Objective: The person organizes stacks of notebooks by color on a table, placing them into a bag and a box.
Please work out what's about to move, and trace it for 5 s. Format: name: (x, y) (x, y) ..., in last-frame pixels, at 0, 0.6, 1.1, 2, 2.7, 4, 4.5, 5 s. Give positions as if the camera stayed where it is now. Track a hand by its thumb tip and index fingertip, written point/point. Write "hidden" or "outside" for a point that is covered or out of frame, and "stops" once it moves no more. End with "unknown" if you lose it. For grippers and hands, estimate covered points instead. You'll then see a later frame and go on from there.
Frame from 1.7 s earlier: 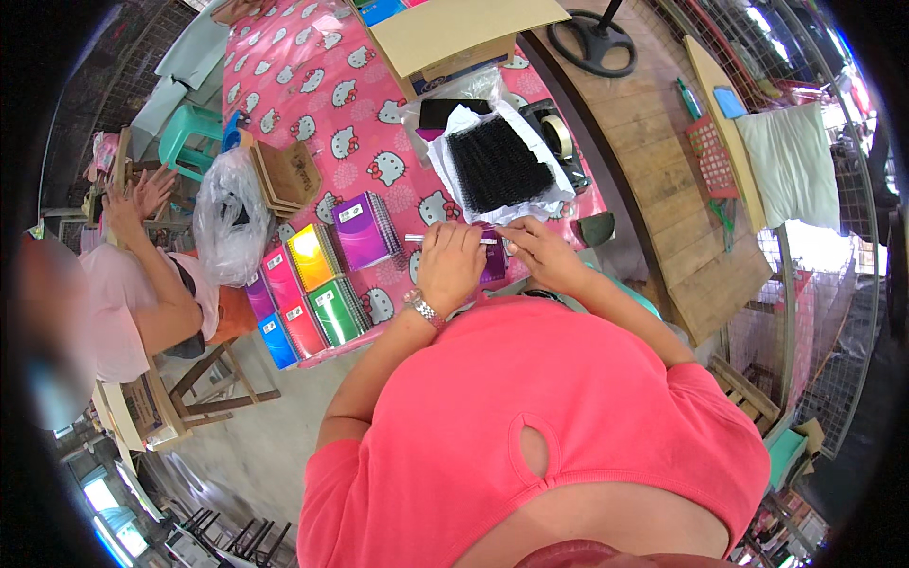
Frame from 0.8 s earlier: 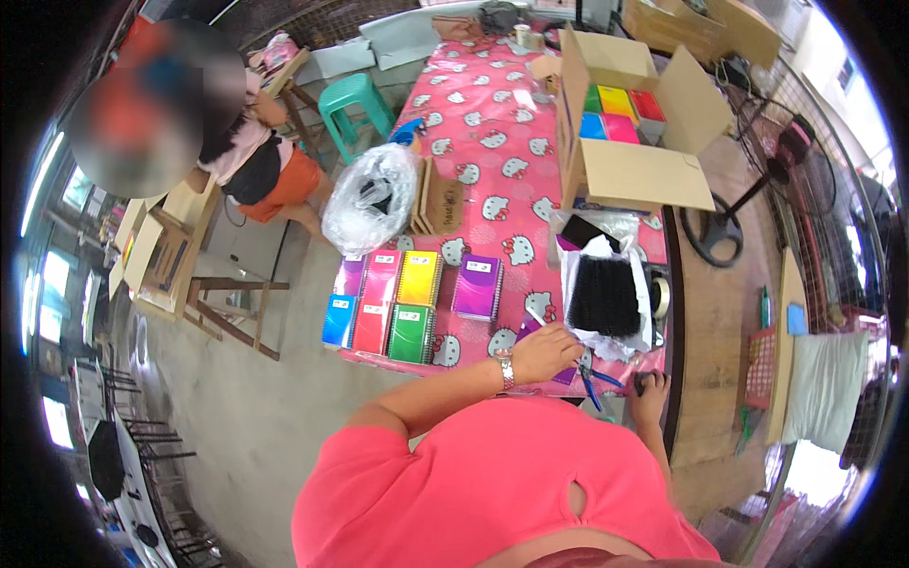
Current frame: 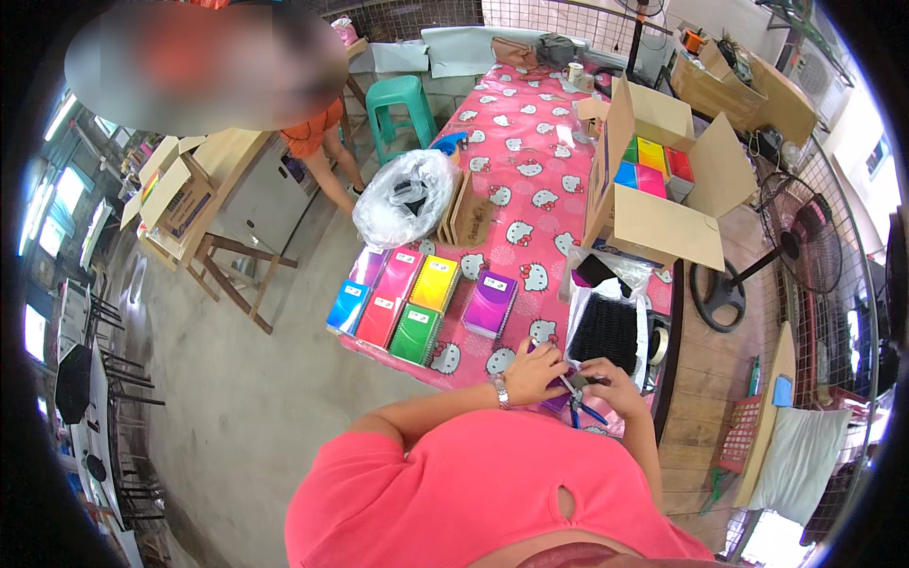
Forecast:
dark green block tool: (579, 381) (586, 375) (580, 361) (620, 419) (626, 423) stops
purple notebook: (557, 376) (557, 375) (545, 371) (535, 350) (550, 355) (524, 315) (490, 298) (486, 299)
left hand: (563, 389)/(563, 369) (551, 383)/(550, 363) (536, 368)/(539, 353) (524, 358)/(526, 346) (521, 354)/(521, 345) (502, 302)/(510, 294) (488, 306)/(490, 279) (484, 304)/(480, 277)
right hand: (591, 397)/(582, 379) (589, 387)/(581, 373) (571, 376)/(564, 362) (599, 426)/(616, 418) (571, 411)/(580, 396) (579, 396)/(586, 387) (603, 363)/(609, 362) (594, 331)/(606, 325)

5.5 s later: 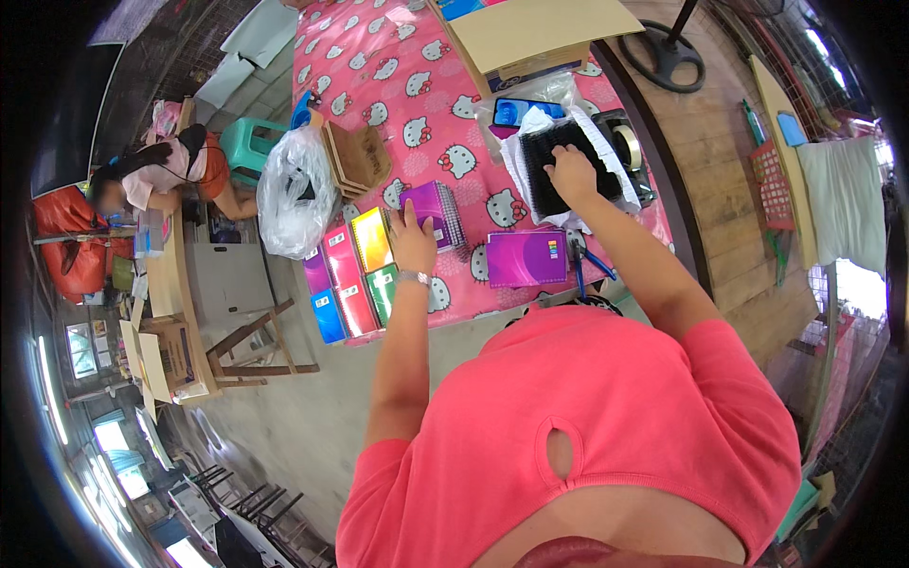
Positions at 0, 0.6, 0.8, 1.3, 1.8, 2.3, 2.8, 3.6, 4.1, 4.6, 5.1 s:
dark green block tool: (649, 251) (649, 251) (649, 251) (649, 251) (649, 251) (649, 251) (636, 239) (578, 235) (558, 231) (570, 224) (641, 240)
purple notebook: (527, 258) (533, 251) (510, 239) (511, 249) (512, 248) (518, 251) (506, 249) (522, 254) (523, 256) (525, 249) (516, 228)
left hand: (434, 220)/(413, 199) (527, 268)/(535, 257) (523, 247)/(528, 233) (535, 256)/(532, 244) (535, 254)/(532, 241) (544, 263)/(544, 248) (525, 259)/(524, 240) (539, 265)/(529, 244) (517, 257)/(509, 239) (505, 249)/(503, 235) (488, 248)/(485, 235)
right hand: (552, 166)/(558, 156) (559, 160)/(563, 150) (566, 151)/(564, 142) (567, 257)/(558, 246) (563, 263)/(557, 251) (561, 257)/(564, 233) (625, 251)/(636, 241) (579, 265)/(558, 246) (565, 252)/(548, 239) (577, 241)/(565, 224) (623, 254)/(638, 232)

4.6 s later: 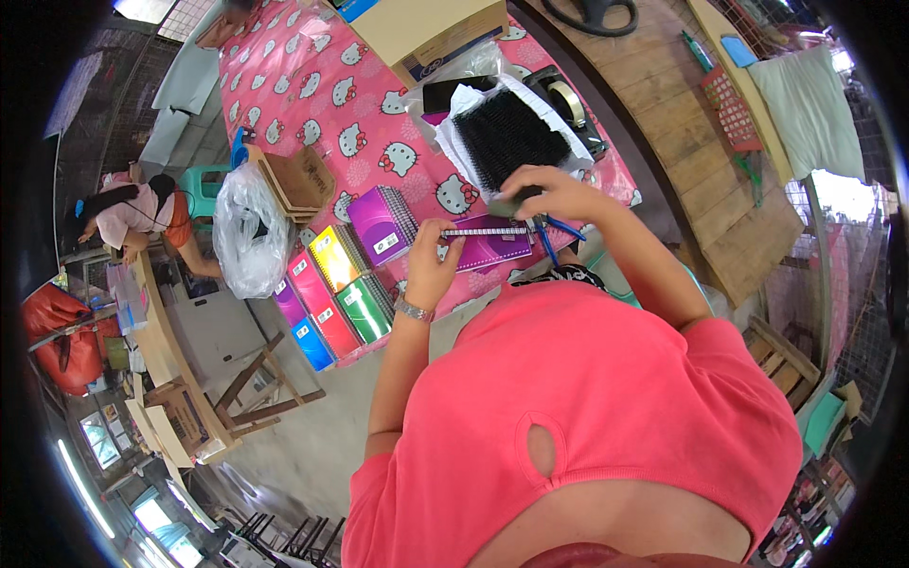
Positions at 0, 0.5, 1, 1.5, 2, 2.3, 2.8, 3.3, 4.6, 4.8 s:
blue-handled pliers: (551, 231) (551, 231) (547, 227) (469, 271) (458, 260) (466, 263) (532, 214) (599, 221) stops
dark green block tool: (513, 202) (599, 195) (606, 191) stops
purple notebook: (480, 234) (467, 215) (467, 213) (468, 211) (469, 208) (459, 206) (375, 227) stops
purple notebook: (493, 247) (493, 247) (493, 247) (493, 247) (493, 247) (493, 247) (493, 247) (493, 247) (515, 222) (521, 219)
left hand: (459, 240)/(453, 227) (443, 243)/(437, 231) (444, 237)/(437, 229) (444, 238)/(434, 231) (439, 239)/(437, 229) (434, 238)/(430, 230) (370, 254)/(360, 257) (376, 248)/(361, 254) (495, 236)/(485, 220) (495, 234)/(485, 223)
right hand: (529, 214)/(513, 200) (586, 212)/(595, 186) (554, 249)/(557, 211) (500, 289)/(468, 245) (489, 280)/(462, 237) (487, 275)/(463, 248) (555, 230)/(548, 208) (498, 145)/(507, 135) (536, 230)/(524, 215) (535, 235)/(524, 218)

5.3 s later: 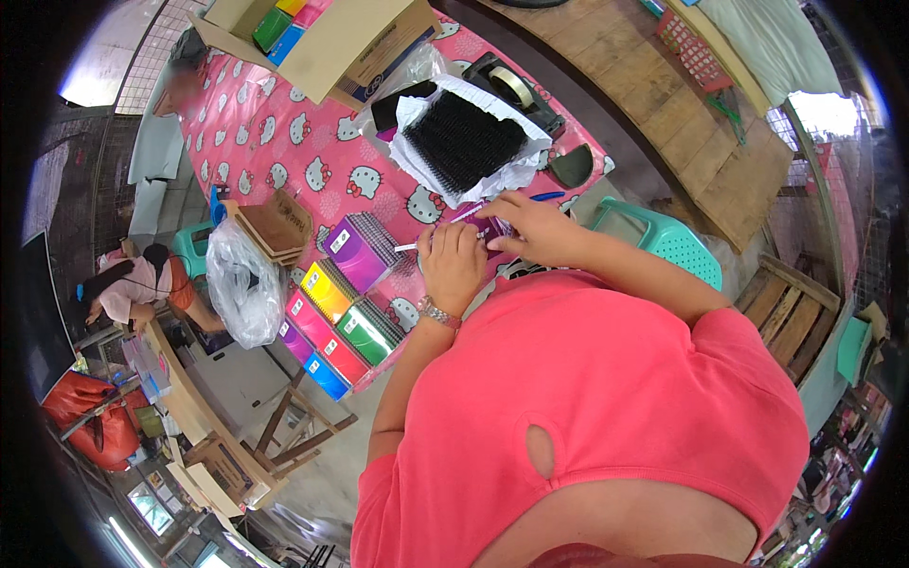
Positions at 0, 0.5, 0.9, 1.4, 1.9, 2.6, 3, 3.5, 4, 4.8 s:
blue-handled pliers: (547, 199) (547, 199) (547, 199) (547, 199) (547, 199) (547, 199) (547, 199) (513, 213) (428, 253) (513, 205)
dark green block tool: (571, 166) (566, 167) (503, 216) (492, 216) (478, 213) (534, 113) (568, 170) stops
purple notebook: (447, 241) (447, 241) (457, 245) (456, 243) (458, 242) (451, 236) (452, 226) (447, 212) (415, 200) (360, 253)
left hand: (480, 241)/(473, 227) (471, 243)/(462, 229) (480, 251)/(468, 235) (481, 250)/(461, 233) (461, 250)/(443, 236) (440, 247)/(429, 238) (430, 247)/(422, 231) (431, 239)/(422, 225) (411, 239)/(400, 221) (347, 236)/(338, 222)
right hand: (500, 236)/(488, 216) (564, 180)/(568, 163) (523, 230)/(496, 222) (507, 233)/(485, 222) (487, 238)/(467, 227) (535, 137)/(534, 120) (558, 186)/(566, 165) (525, 233)/(521, 190) (456, 262)/(436, 232) (527, 216)/(522, 191)

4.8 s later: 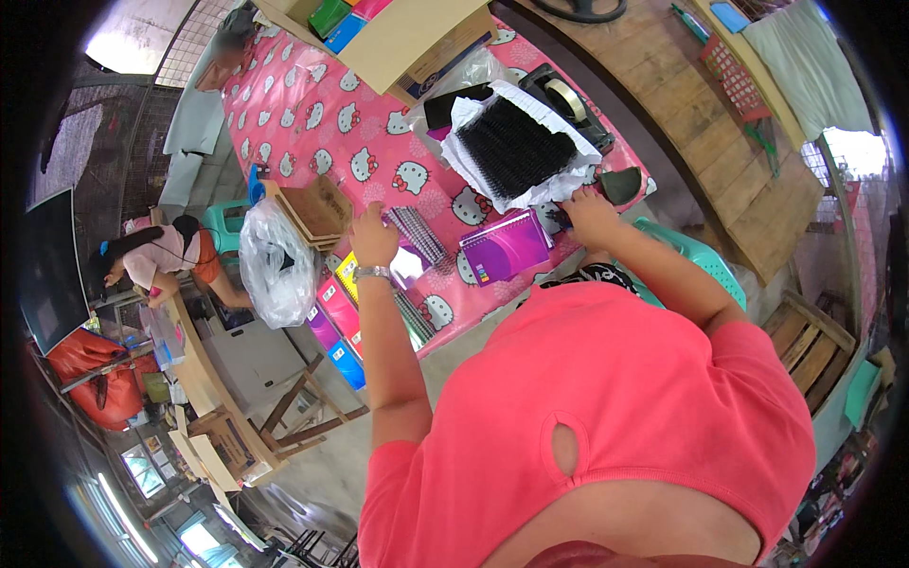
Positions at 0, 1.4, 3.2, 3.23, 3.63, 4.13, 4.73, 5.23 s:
blue-handled pliers: (561, 216) (600, 219) stops
dark green block tool: (621, 185) (621, 185) (621, 185) (621, 185) (621, 185) (621, 185) (594, 190) (546, 245)
left hand: (391, 227)/(382, 213) (493, 236)/(493, 226) (517, 249)/(515, 235) (517, 251)/(516, 236) (516, 251)/(511, 235) (515, 253)/(510, 237) (505, 253)/(498, 239) (517, 259)/(506, 241)
right hand: (569, 228)/(566, 204) (519, 127)/(517, 115) (536, 252)/(529, 231) (536, 253)/(528, 230) (535, 254)/(529, 234) (530, 245)/(528, 232) (590, 207)/(590, 192) (548, 256)/(528, 243)

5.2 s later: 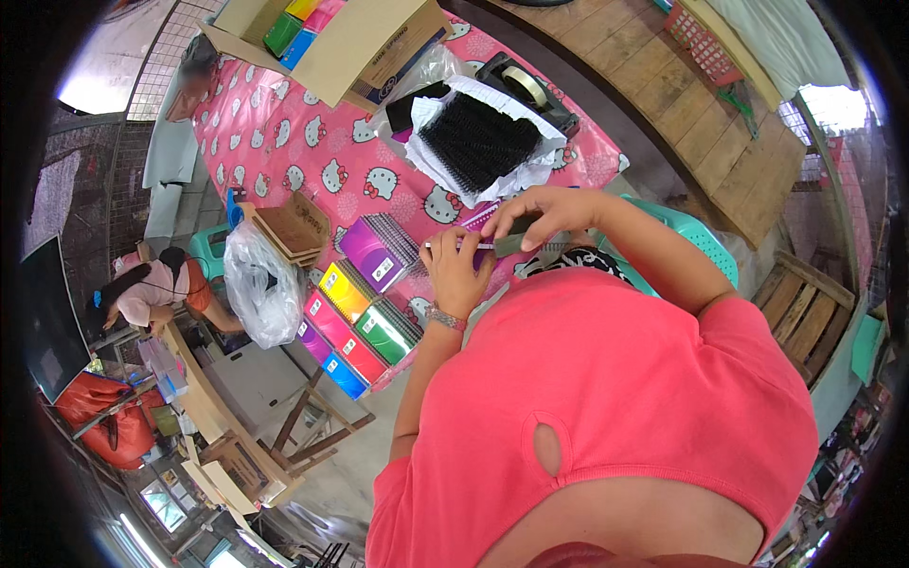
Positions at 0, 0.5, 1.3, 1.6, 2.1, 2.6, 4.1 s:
dark green block tool: (516, 236) (509, 226) (492, 216) (485, 221) (490, 228) (476, 236) (587, 155)
purple notebook: (466, 248) (476, 245) (482, 243) (484, 241) (487, 248) (484, 246) (474, 229)
left hand: (492, 253)/(478, 236) (493, 252)/(481, 235) (472, 248)/(460, 234) (470, 246)/(459, 236) (471, 251)/(461, 240) (470, 252)/(446, 236) (455, 247)/(445, 241)
right hand: (521, 246)/(500, 236) (524, 245)/(508, 232) (505, 238)/(481, 225) (501, 241)/(479, 228) (508, 241)/(485, 230) (491, 243)/(473, 235) (558, 220)/(559, 179)

